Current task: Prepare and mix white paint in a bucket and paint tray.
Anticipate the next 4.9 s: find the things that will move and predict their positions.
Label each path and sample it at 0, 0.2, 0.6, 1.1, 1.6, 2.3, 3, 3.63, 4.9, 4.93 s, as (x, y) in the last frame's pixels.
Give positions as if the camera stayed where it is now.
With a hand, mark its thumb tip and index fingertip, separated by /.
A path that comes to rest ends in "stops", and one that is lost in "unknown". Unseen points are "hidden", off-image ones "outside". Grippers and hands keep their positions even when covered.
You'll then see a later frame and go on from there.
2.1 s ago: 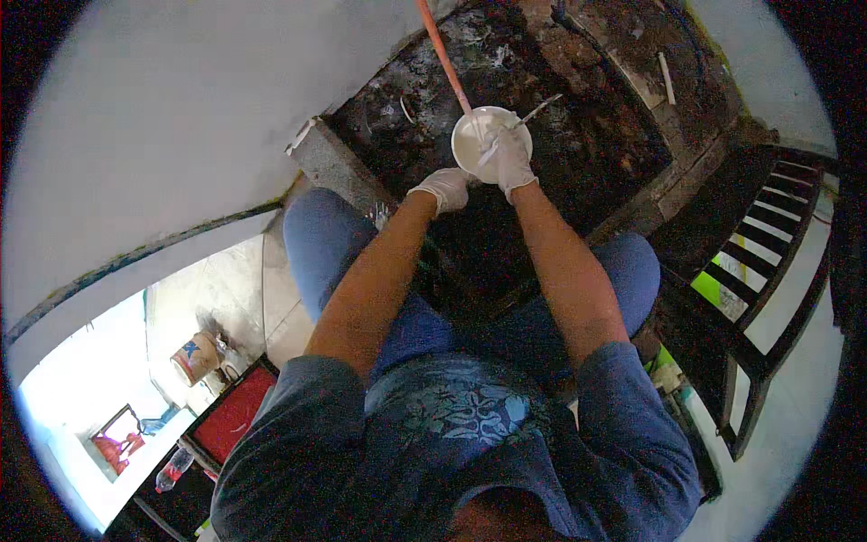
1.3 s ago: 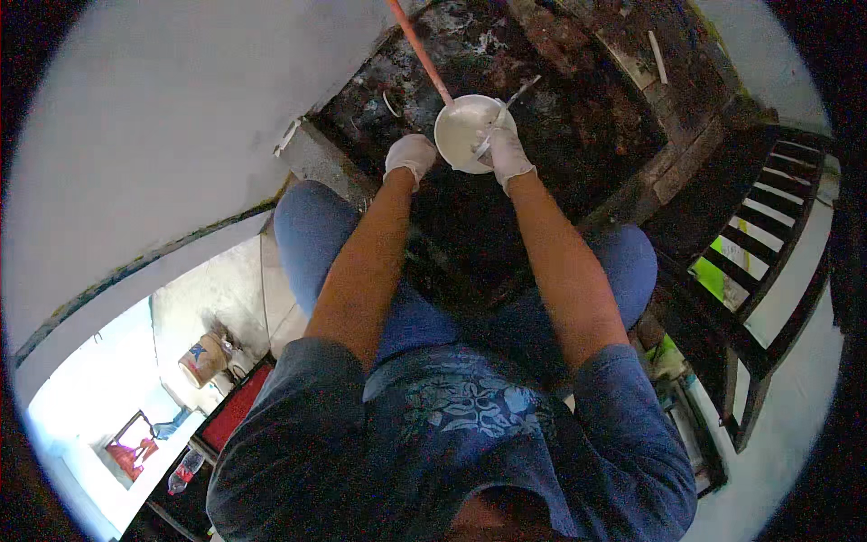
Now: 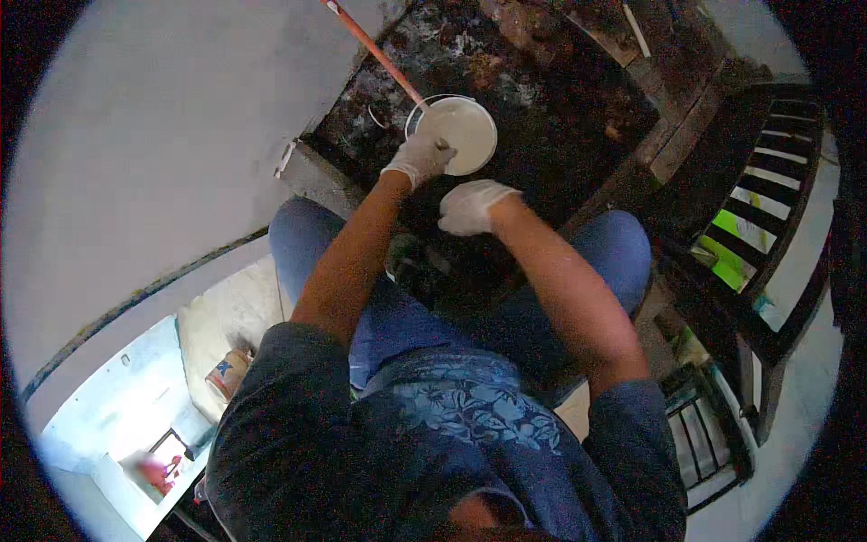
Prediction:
thin paint-stained stirring stick: (444, 145) (459, 142) (439, 146) (432, 146) (436, 140) (452, 128) (432, 141) (451, 135) (441, 122) (438, 121)
left hand: (457, 149)/(448, 156) (468, 144)/(459, 147) (447, 153)/(439, 149) (438, 148)/(432, 143) (439, 145)/(434, 144) (457, 132)/(455, 129) (441, 138)/(437, 143) (442, 139)/(440, 137) (446, 130)/(441, 125) (444, 127)/(439, 123)
right hand: (452, 222)/(464, 217) (487, 201)/(500, 202) (463, 219)/(473, 219) (459, 221)/(468, 220) stops

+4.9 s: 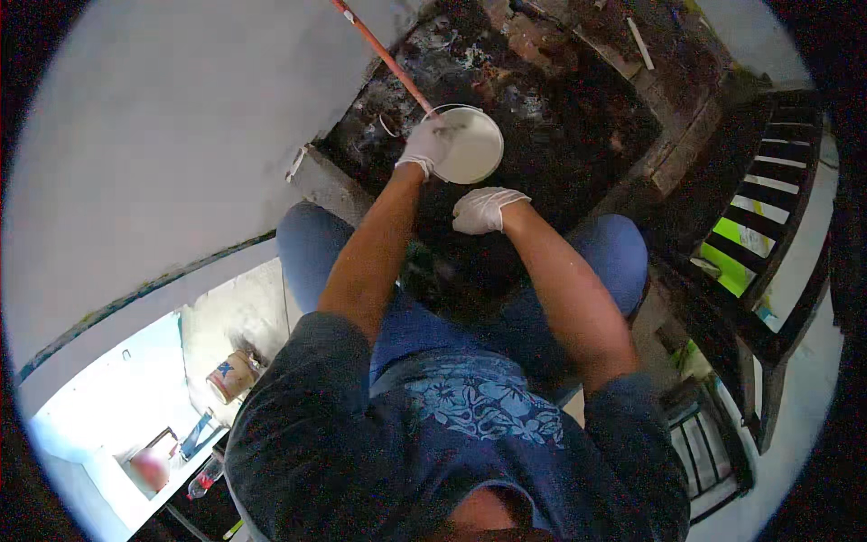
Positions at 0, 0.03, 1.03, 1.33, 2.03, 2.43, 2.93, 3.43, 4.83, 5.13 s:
thin paint-stained stirring stick: (448, 129) (445, 128) (447, 146) (474, 140) (433, 141) (437, 133) (449, 146) (465, 151) (467, 141) (463, 150)
left hand: (453, 137)/(448, 132) (452, 134)/(446, 130) (450, 149)/(448, 149) (474, 135)/(471, 136) (441, 148)/(431, 144) (448, 144)/(441, 141) (457, 147)/(454, 145) (465, 151)/(459, 148) (469, 143)/(468, 141) (456, 148)/(453, 149)

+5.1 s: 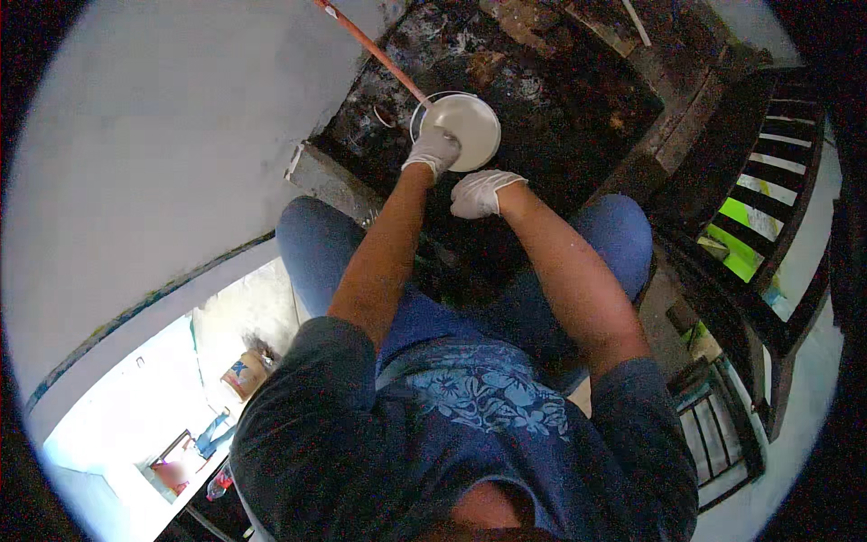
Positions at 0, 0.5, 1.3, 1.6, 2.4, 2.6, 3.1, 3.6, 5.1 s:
thin paint-stained stirring stick: (450, 137) (459, 142) (451, 135) (428, 113) (439, 132) (421, 133) (433, 131) (437, 133) (427, 122)
left hand: (442, 135)/(439, 137) (459, 143)/(459, 143) (450, 135)/(448, 137) (437, 118)/(431, 116) (442, 134)/(439, 136) (436, 137)/(427, 139) (435, 129)/(430, 128) (445, 130)/(442, 130) (436, 127)/(434, 125)
right hand: (453, 208)/(460, 207) (459, 205)/(464, 205) (457, 203)/(463, 205) (454, 205)/(461, 205) (454, 209)/(460, 210) (459, 203)/(463, 205) (449, 200)/(446, 194) (453, 204)/(449, 200) (465, 214)/(465, 212)

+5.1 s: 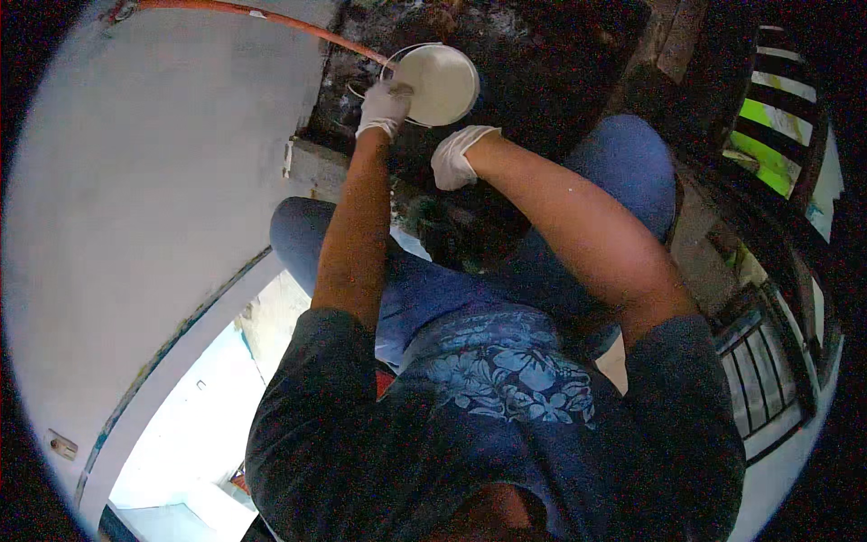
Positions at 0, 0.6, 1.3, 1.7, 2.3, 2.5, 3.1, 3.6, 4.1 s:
thin paint-stained stirring stick: (401, 89) (429, 87) (400, 87) (389, 95) (383, 99) (383, 98) (384, 98) (404, 103) (382, 103)
left hand: (411, 92)/(410, 90) (430, 89)/(432, 88) (410, 86)/(404, 87) (394, 94)/(388, 98) (388, 100)/(379, 105) (388, 97)/(383, 102) (390, 95)/(382, 101) (408, 102)/(403, 107) (388, 96)/(384, 94)
right hand: (454, 178)/(456, 175) (444, 171)/(449, 168) (653, 101)/(624, 69) (607, 323)/(615, 305) (601, 315)/(610, 298) (598, 317)/(607, 302) (588, 316)/(596, 307) (578, 313)/(584, 309) (716, 271)/(730, 248)

